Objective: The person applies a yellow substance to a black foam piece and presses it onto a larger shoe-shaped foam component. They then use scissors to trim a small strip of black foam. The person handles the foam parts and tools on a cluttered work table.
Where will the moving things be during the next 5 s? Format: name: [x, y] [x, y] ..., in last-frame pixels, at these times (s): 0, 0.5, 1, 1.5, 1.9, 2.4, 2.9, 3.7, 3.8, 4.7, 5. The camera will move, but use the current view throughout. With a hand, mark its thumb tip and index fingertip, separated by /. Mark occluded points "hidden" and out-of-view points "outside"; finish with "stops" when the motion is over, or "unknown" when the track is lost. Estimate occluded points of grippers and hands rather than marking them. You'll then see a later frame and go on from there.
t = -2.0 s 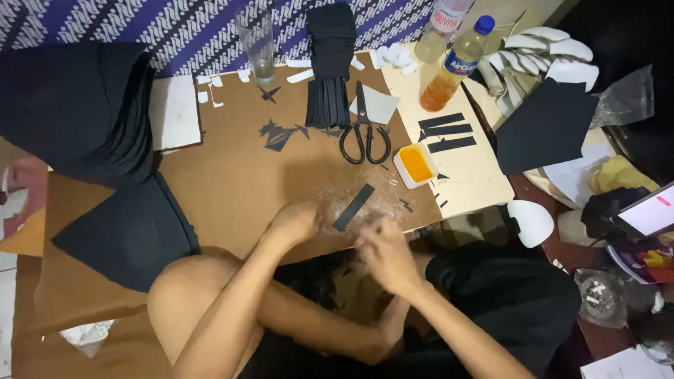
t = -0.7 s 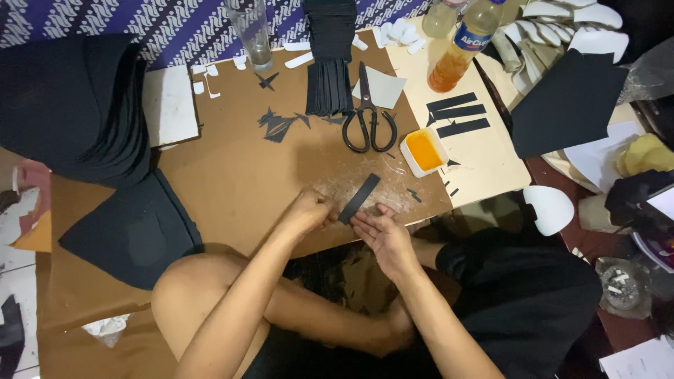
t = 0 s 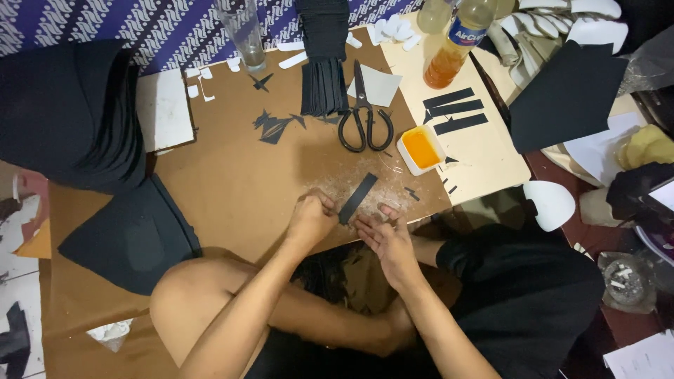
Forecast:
small black foam strip: [357, 198] [363, 180] [389, 193] [401, 201] [453, 173] [471, 133] stops
left hand: [333, 213]/[332, 212] [346, 184]/[340, 175] [360, 212]/[350, 193] [363, 221]/[356, 200] [359, 208]/[357, 190] [349, 205]/[350, 189] [347, 204]/[349, 193] [310, 106]/[302, 101] [311, 106]/[300, 103] [311, 109]/[301, 103] [304, 108]/[304, 105]
right hand: [375, 220]/[381, 206] [376, 224]/[384, 199] [419, 195]/[409, 188] [437, 195]/[459, 167] [495, 174]/[517, 149] [504, 130]/[522, 121] [508, 131]/[523, 114] [425, 155]/[432, 133] [416, 161]/[425, 141] [436, 171]/[442, 166] [433, 174]/[439, 169]

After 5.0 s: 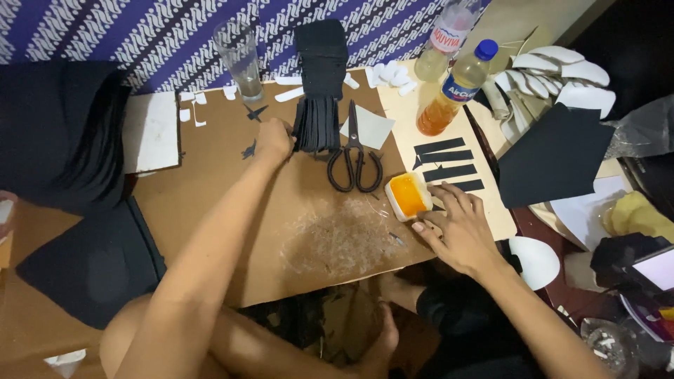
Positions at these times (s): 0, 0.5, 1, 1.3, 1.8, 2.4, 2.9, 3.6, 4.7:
small black foam strip: hidden [344, 209] [335, 229] [334, 229] [331, 229] [332, 228] [326, 234] stops
left hand: [293, 141]/[294, 138] [317, 227]/[316, 219] [317, 243]/[312, 239] [324, 251]/[314, 236] [315, 248]/[312, 239] [316, 249]/[313, 240] [298, 246]/[298, 244] [285, 246]/[289, 246] [287, 235]/[286, 245]
right hand: [414, 226]/[421, 220] [414, 230]/[418, 223] [411, 233]/[415, 222] [410, 233]/[422, 237] [350, 237]/[343, 218] [348, 237]/[347, 216] [343, 246]/[331, 223] [312, 280]/[308, 257] [307, 290]/[305, 258]

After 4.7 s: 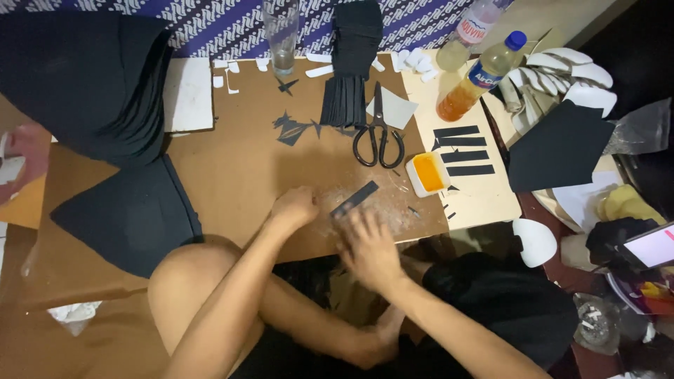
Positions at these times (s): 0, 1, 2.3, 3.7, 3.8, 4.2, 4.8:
small black foam strip: [355, 199] [355, 199] [355, 199] [354, 200] [354, 201] [360, 207] [514, 188]
left hand: [316, 200]/[312, 210] [312, 204]/[311, 213] [323, 203]/[324, 200] [326, 201]/[327, 203] [326, 202]/[329, 204] [320, 203]/[322, 195] [325, 200]/[328, 199]
right hand: [337, 248]/[336, 219] [375, 202]/[378, 195] [390, 199]/[395, 182] [379, 187]/[383, 169] [375, 187]/[380, 169] [390, 202]/[405, 186] [540, 190]/[561, 179]

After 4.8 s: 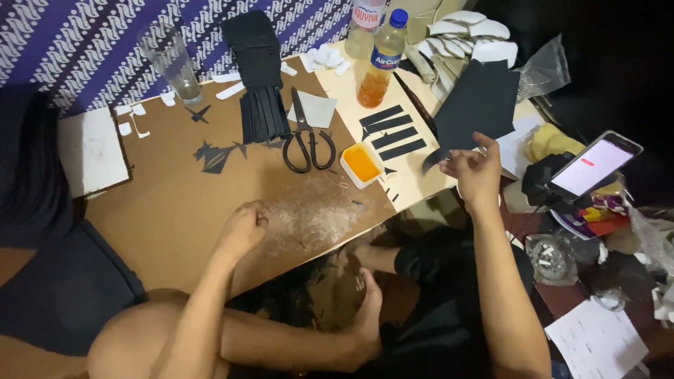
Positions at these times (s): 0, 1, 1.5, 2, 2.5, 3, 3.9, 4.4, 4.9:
small black foam strip: [436, 158] [413, 163] stops
large black shoe-shaped foam piece: [16, 153] [16, 153] [16, 153] outside outside [262, 212] [288, 228] [265, 241] [269, 240]
left hand: [263, 220]/[268, 217] [267, 220]/[270, 216] [254, 206]/[252, 210] outside outside [214, 270]/[210, 235] [257, 298]/[271, 258] [236, 255]/[202, 259] [241, 241]/[210, 221]
right hand: [458, 154]/[474, 138] [442, 162]/[441, 143] [434, 150]/[447, 115] [429, 170]/[442, 143] [430, 168]/[441, 144] [367, 155]/[340, 144] [331, 196]/[366, 152] [344, 168]/[348, 153] [364, 175]/[360, 168]

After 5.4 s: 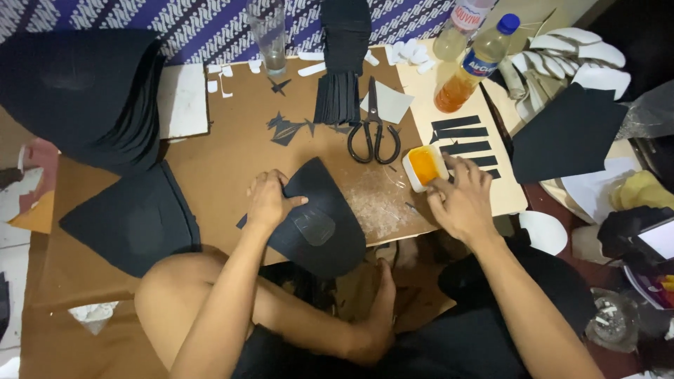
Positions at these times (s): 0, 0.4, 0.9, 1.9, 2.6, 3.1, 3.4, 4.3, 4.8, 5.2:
large black shoe-shaped foam piece: [312, 219] [314, 222] [326, 209] [321, 234] [321, 236] [321, 236] [321, 234] stops
left hand: [305, 203]/[284, 184] [314, 202]/[298, 187] [307, 186]/[313, 162] [305, 203]/[319, 198] [300, 217]/[310, 205] [301, 214]/[311, 203] [300, 215]/[310, 204] [297, 212]/[306, 201] stops
right hand: [431, 193]/[430, 190] [429, 197]/[432, 193] [433, 188]/[428, 171] [371, 217]/[357, 193] [366, 213]/[350, 191] [364, 213]/[348, 191] [362, 217]/[346, 196] [357, 228]/[339, 206] [354, 224]/[341, 187] [356, 233]/[337, 202]

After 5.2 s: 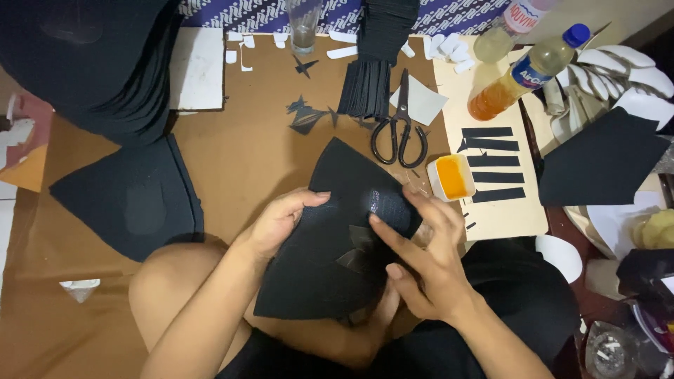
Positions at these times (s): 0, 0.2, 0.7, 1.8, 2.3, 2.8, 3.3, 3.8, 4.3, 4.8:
large black shoe-shaped foam piece: [335, 235] [336, 236] [336, 235] [334, 237] [334, 237] [334, 240] [345, 243] [347, 205] [336, 168] [296, 122]
left hand: [313, 208]/[325, 198] [315, 209]/[326, 199] [315, 212]/[325, 201] [313, 211]/[324, 200] [310, 210]/[323, 203] [312, 204]/[328, 199] [300, 163]/[320, 168] [316, 201]/[317, 164] [325, 180]/[327, 166] [286, 145]/[303, 125]
right hand: [394, 263]/[375, 223] [397, 251]/[379, 211] [394, 250]/[378, 216] [401, 254]/[381, 220] [400, 247]/[379, 218] [429, 251]/[409, 214] [418, 224]/[470, 155] [427, 212]/[500, 168] [389, 211]/[465, 172] [443, 186]/[451, 176]

